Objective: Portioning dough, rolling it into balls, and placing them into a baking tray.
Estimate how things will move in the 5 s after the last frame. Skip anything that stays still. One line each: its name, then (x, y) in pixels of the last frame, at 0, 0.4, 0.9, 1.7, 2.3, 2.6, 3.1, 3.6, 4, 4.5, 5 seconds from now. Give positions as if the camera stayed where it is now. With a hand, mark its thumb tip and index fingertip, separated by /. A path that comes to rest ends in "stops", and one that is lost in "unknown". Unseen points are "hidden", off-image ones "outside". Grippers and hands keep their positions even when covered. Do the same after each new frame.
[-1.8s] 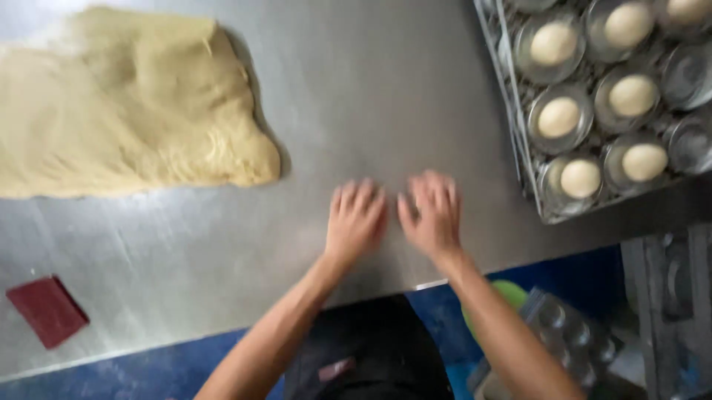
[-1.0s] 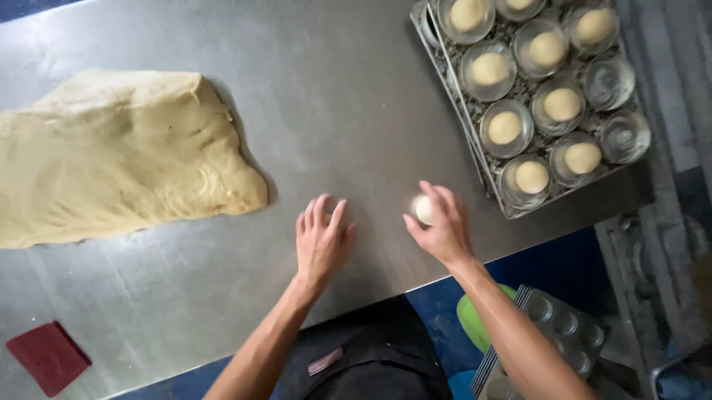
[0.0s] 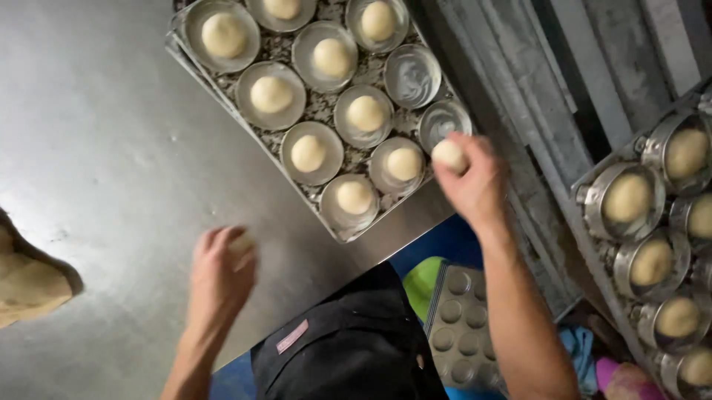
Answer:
small round dough ball: (448, 156) (456, 138) (443, 144) stops
small round dough ball: (240, 249) (320, 174) (414, 85) stops
left hand: (249, 248)/(240, 227) (432, 120)/(441, 90) (402, 136)/(390, 89) (406, 156)/(385, 108) (383, 236)/(365, 193) (378, 234)/(365, 192) (309, 175)/(320, 141) (292, 179)/(273, 144) (336, 179)/(312, 138) (311, 126)/(273, 84) (307, 122)/(271, 82)
right hand: (437, 162)/(447, 137) (456, 152)/(472, 118) (451, 164)/(478, 124) (430, 185)/(439, 144) (376, 223)/(391, 172) (373, 224)/(386, 171) (359, 212)/(354, 194) (337, 223)/(327, 199) (347, 246)/(341, 219) (351, 139)/(350, 110) (317, 80)/(319, 48)

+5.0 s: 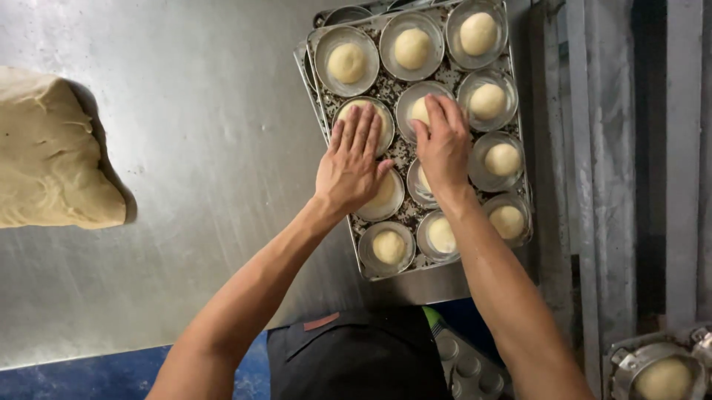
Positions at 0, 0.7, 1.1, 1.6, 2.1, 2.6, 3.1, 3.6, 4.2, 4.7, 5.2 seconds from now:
left hand: (392, 160)/(373, 113) (385, 93)/(362, 43) (379, 90)/(364, 45) (380, 91)/(364, 46) (435, 149)/(423, 98) (433, 196)/(426, 152) (466, 213)/(464, 167) (466, 221)/(465, 171) (467, 284)/(469, 238) (431, 279)/(424, 237) (435, 242)/(431, 199)
right hand: (415, 122)/(428, 95) (413, 98)/(421, 57) (378, 86)/(398, 39) (435, 56)/(477, 13) (519, 78)/(556, 51) (471, 109)/(501, 80) (468, 178)/(506, 143) (475, 167)/(497, 139) (470, 239)/(499, 207) (546, 257)/(553, 223) (514, 264)/(518, 231)

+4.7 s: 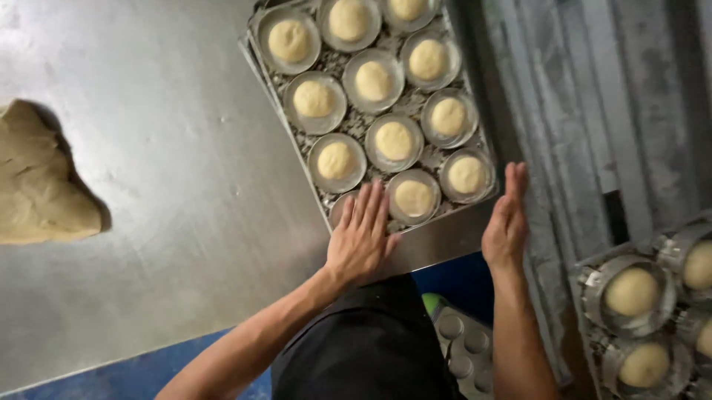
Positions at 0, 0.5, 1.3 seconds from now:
left hand: (402, 244)/(389, 203) (398, 205)/(387, 164) (369, 256)/(363, 215)
right hand: (503, 199)/(508, 167) (472, 210)/(475, 180) (492, 195)/(512, 174)

